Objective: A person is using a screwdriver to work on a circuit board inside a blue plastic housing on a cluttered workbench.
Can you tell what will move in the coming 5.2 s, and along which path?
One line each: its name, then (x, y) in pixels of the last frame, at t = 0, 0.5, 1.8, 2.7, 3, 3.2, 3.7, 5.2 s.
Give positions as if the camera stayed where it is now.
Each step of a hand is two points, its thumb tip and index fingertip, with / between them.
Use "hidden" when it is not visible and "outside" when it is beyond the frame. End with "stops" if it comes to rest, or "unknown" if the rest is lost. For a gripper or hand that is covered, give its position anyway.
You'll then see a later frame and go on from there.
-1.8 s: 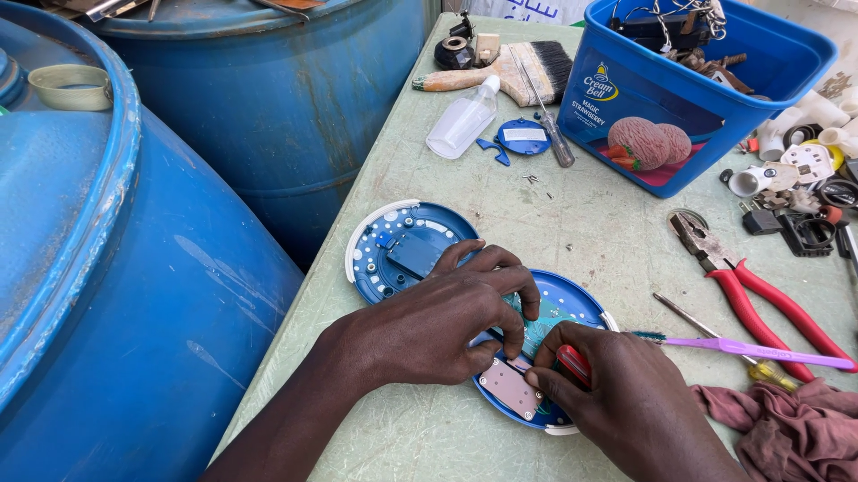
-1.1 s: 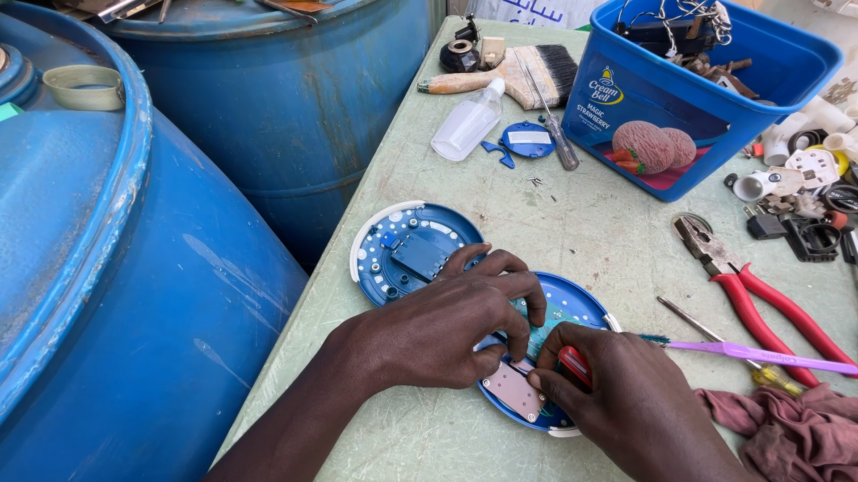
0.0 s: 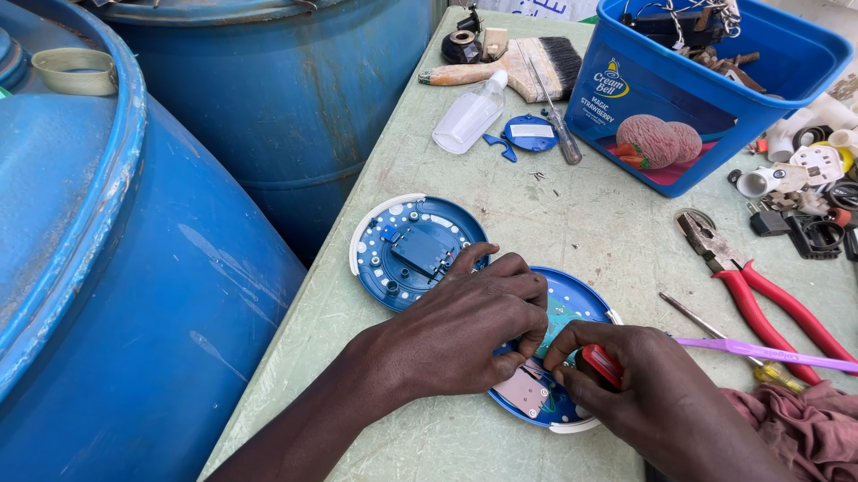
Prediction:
red-handled screwdriver: (601, 364) (612, 386) (616, 382) (634, 373) (625, 380) (624, 380) (636, 370) (624, 383)
right hand: (563, 379)/(548, 381) (573, 397)/(547, 399) (567, 380)/(536, 399) (574, 372)/(538, 391) (566, 379)/(531, 396) (564, 380)/(531, 401) (575, 369)/(544, 392) (585, 384)/(551, 382)

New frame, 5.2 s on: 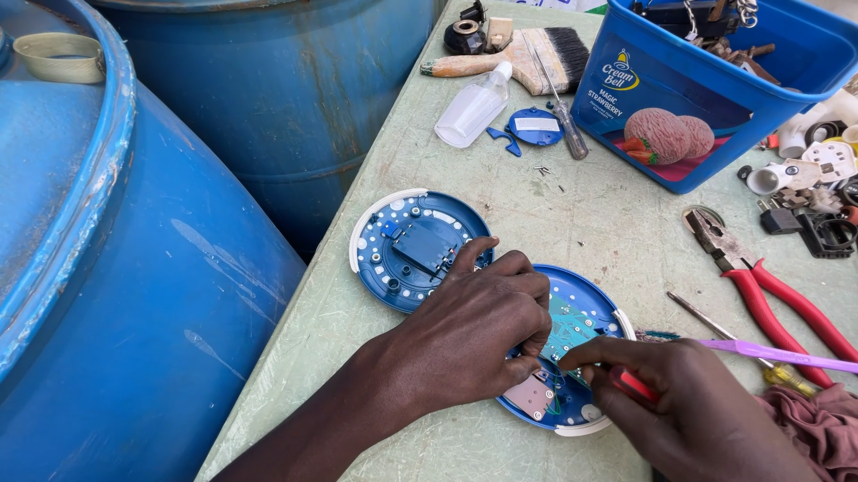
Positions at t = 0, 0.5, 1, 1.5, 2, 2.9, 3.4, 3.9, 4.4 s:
red-handled screwdriver: (634, 384) (711, 281) (609, 229) (622, 362) (601, 361) (594, 350) (602, 359) (596, 376) (641, 334)
right hand: (593, 384)/(558, 381) (647, 288)/(637, 282) (593, 243)/(588, 239) (567, 375)/(564, 382) (553, 383)/(554, 385) (548, 374)/(545, 382) (557, 381)/(549, 389) (547, 395)/(533, 398) (571, 355)/(570, 362)

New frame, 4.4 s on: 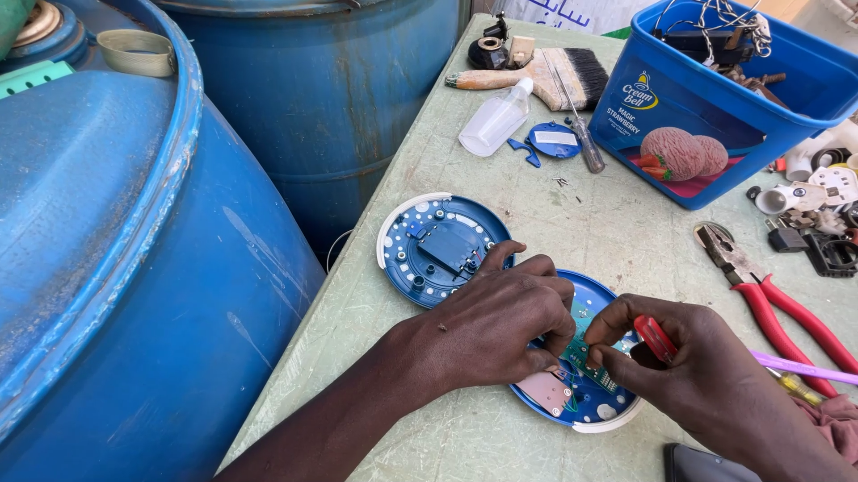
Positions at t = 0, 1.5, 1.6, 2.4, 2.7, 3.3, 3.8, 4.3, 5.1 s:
red-handled screwdriver: (656, 339) (620, 351) (619, 354) (610, 355) (610, 355) (611, 361) (605, 364) (610, 371) (614, 376)
left hand: (545, 347)/(546, 363) (547, 354)/(536, 362) (546, 354)/(534, 363) (543, 357)/(531, 363) stops
right hand: (587, 357)/(587, 363) (562, 367)/(564, 378) (563, 368)/(563, 380) (559, 364)/(562, 379) (563, 372)/(562, 381) (559, 373)/(557, 383) (560, 373)/(566, 382) (555, 378)/(568, 383) (570, 378)/(554, 378)

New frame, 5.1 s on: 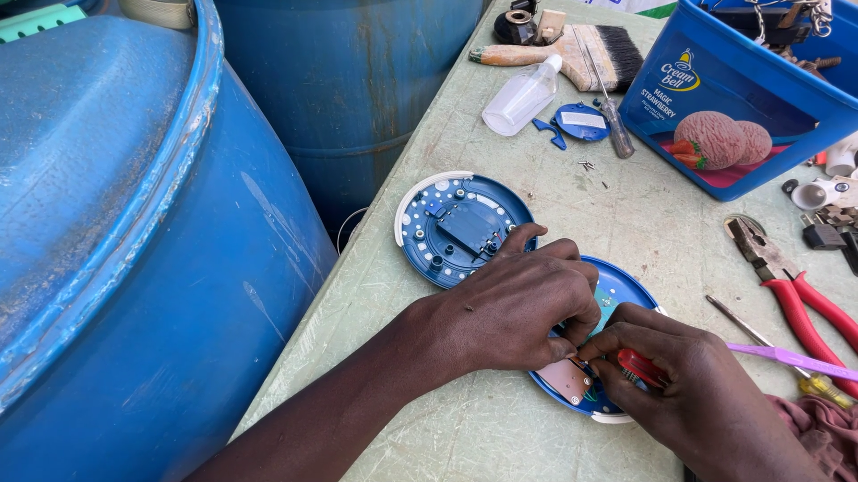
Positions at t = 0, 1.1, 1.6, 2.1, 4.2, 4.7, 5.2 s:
red-handled screwdriver: (642, 368) (638, 369) (629, 371) (641, 372) outside (795, 330) (791, 331)
right hand: (594, 368)/(578, 367) (588, 373)/(584, 368) (582, 370)/(583, 367) (592, 380)/(571, 354) outside/(846, 338) outside/(789, 318) outside/(782, 319)

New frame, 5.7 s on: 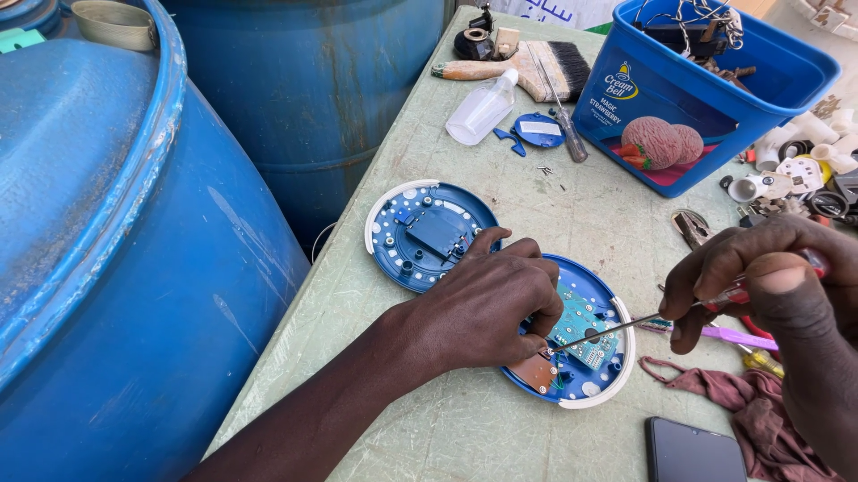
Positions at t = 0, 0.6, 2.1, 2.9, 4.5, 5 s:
red-handled screwdriver: (711, 300) (678, 278) (695, 285) (710, 287) (825, 307) (622, 368)
right hand: (765, 259)/(706, 298) (664, 270)/(666, 246) (671, 303)/(689, 298) (643, 285)/(675, 277) outside/(850, 296) (592, 374)/(577, 380)

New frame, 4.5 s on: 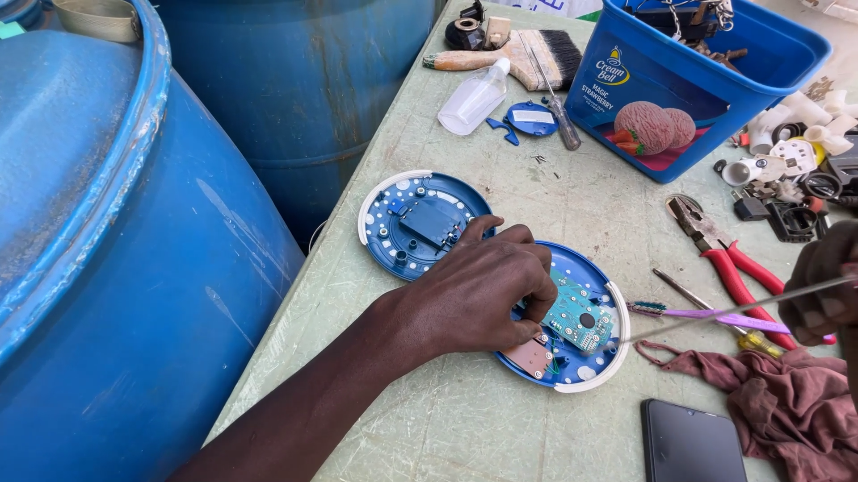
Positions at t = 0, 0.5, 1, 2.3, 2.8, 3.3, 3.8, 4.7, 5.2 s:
red-handled screwdriver: (818, 288) (617, 351) (601, 352) (594, 353) (637, 317) (681, 298) (724, 279) (697, 272) (690, 277)
right hand: outside/(843, 276) (586, 358)/(572, 365) (574, 358)/(553, 375) (575, 366)/(541, 374) (595, 324)/(584, 343) unknown

